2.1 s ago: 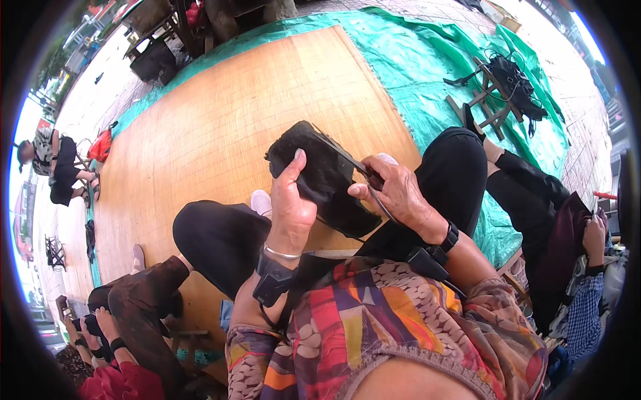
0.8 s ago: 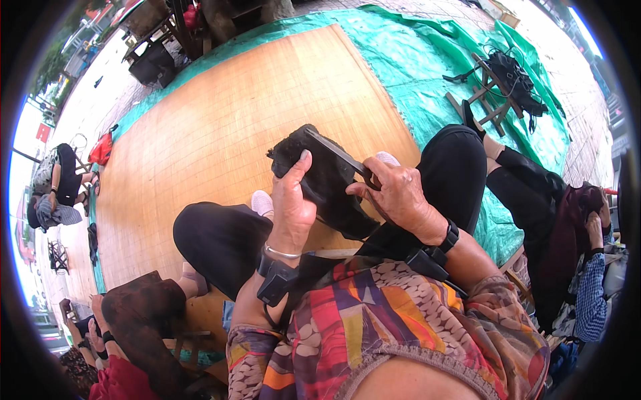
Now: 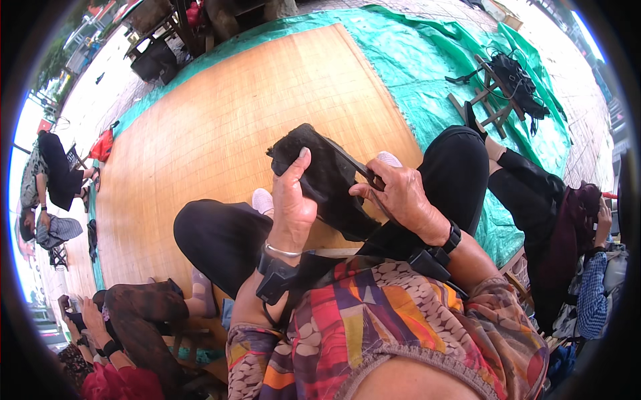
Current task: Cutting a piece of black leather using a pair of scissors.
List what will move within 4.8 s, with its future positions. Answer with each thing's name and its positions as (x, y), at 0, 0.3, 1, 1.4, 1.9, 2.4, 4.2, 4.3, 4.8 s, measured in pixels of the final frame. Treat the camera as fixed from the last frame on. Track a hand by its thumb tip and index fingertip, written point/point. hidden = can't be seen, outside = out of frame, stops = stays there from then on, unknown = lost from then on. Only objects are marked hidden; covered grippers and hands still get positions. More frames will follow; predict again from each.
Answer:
right hand: (355, 191)/(374, 175) (356, 184)/(374, 180) (354, 185)/(376, 187) (349, 197)/(370, 182) (357, 182)/(381, 181) (353, 188)/(378, 182) (364, 182)/(366, 190) (361, 179)/(366, 187) (365, 176)/(367, 184)

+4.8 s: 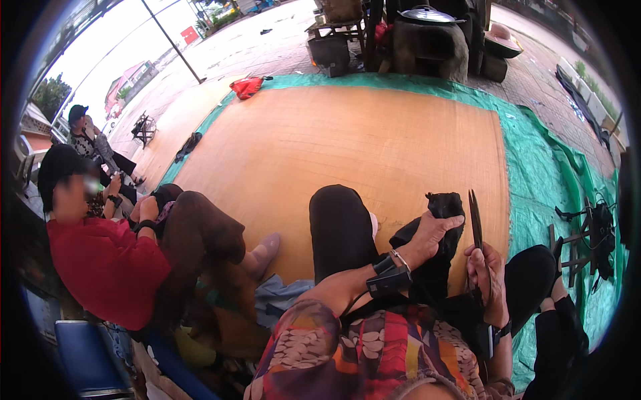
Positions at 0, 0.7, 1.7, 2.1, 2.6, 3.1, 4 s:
black leather piece: (445, 242) (439, 227) (450, 223) (445, 227) (437, 221) (440, 223) (442, 217)
large metal scissors: (478, 244) (466, 240) (487, 245) (477, 252) (484, 251) (489, 250) (500, 250)
left hand: (457, 213)/(454, 208) (439, 208)/(437, 200) (447, 193)/(447, 187) (442, 195)/(446, 192) (434, 190)/(436, 186) (436, 192)/(440, 189) (437, 190)/(436, 182)
right hand: (474, 249)/(468, 257) (463, 246)/(453, 254) (488, 249)/(473, 258) (479, 254)/(462, 272) (496, 253)/(471, 263) (500, 250)/(472, 263) (507, 250)/(480, 259)

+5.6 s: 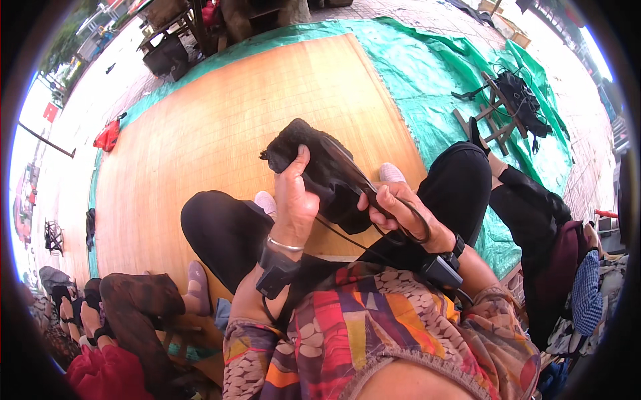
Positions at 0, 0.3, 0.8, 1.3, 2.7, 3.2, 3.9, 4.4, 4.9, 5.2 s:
large metal scissors: (369, 190) (403, 173) (372, 189) (370, 188) (370, 191) (387, 180) (384, 182) (365, 193) stops
left hand: (305, 144)/(309, 137) (289, 142)/(293, 134) (301, 144)/(303, 137) (290, 141)/(295, 134) (298, 143)/(302, 137) (296, 145)/(301, 141) (301, 146)/(303, 141) (303, 147)/(306, 141) (304, 141)/(310, 137) (313, 146)/(312, 140)
right hand: (381, 188)/(365, 211) (426, 168)/(387, 187) (384, 189)/(368, 209) (379, 189)/(367, 210) (380, 191)/(367, 212) (395, 182)/(377, 197) (393, 187)/(376, 196) (369, 197)/(363, 212) (364, 200)/(362, 212) (371, 195)/(366, 210)

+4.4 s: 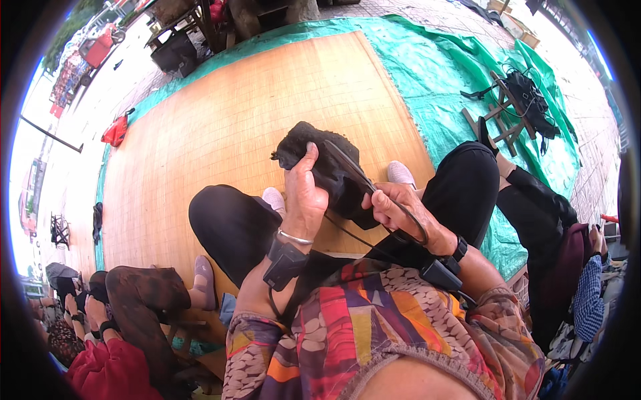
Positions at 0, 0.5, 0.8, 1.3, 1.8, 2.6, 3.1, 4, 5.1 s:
large metal scissors: (373, 190) (372, 187) (374, 189) (371, 194) (377, 185) (376, 180) (369, 183) (383, 175) (368, 188)
left hand: (311, 142)/(315, 137) (313, 137)/(319, 133) (321, 142)/(321, 136) (316, 144)/(320, 139) (313, 145)/(320, 141) (304, 143)/(314, 140) (309, 143)/(318, 138) (297, 139)/(314, 133) (307, 144)/(320, 140)
right hand: (377, 193)/(370, 208) (371, 197)/(370, 209) (378, 192)/(374, 207) (368, 199)/(374, 213) (377, 190)/(372, 206) (371, 187)/(364, 198) (365, 187)/(364, 205) (383, 181)/(372, 200) (364, 187)/(364, 209)

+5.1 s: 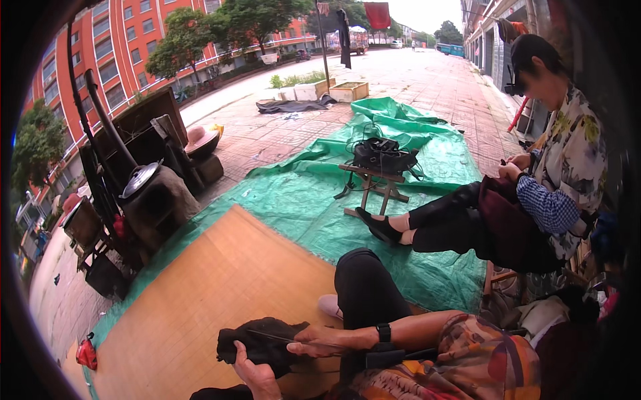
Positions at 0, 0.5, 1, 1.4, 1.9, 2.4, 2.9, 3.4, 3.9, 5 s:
large metal scissors: (294, 342) (293, 331) (300, 323) (296, 338) (295, 338) (298, 325) (296, 335) stops
left hand: (236, 339)/(244, 331) (229, 338)/(235, 329) (231, 337)/(236, 328) (230, 338)/(230, 328) (232, 336)/(233, 329) stops
right hand: (288, 345)/(306, 355) (287, 334)/(299, 347) (300, 323)/(303, 337) (294, 341)/(309, 352) (296, 334)/(309, 350) (301, 322)/(302, 337) (297, 332)/(309, 348) (295, 338)/(311, 352) (298, 334)/(307, 347) (296, 342)/(307, 352)

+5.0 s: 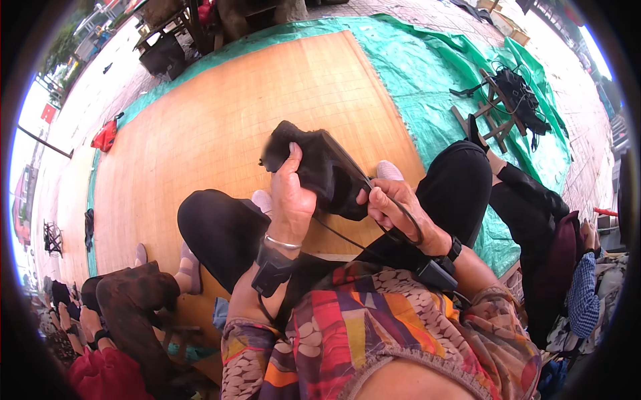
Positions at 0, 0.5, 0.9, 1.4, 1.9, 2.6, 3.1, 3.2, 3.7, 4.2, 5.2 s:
large metal scissors: (369, 184) (367, 184) (369, 183) (371, 179) (371, 177) (374, 176) (380, 174) (377, 175) (387, 170) (378, 176) (382, 172)
left hand: (295, 142)/(298, 136) (292, 142)/(296, 137) (291, 143)/(293, 138) (301, 145)/(303, 138) (307, 148)/(300, 137) (310, 149)/(305, 138) (297, 146)/(305, 136) (296, 145)/(304, 135) (298, 146)/(305, 136) (304, 147)/(311, 137) (289, 144)/(303, 132)
right hand: (370, 192)/(364, 210) (370, 189)/(366, 210) (376, 184)/(369, 207) (352, 200)/(372, 183) (359, 195)/(380, 178) (360, 194)/(381, 181) (367, 184)/(387, 183) (364, 187)/(385, 181) (369, 179)/(390, 183) (362, 187)/(386, 181) (366, 178)/(386, 183)

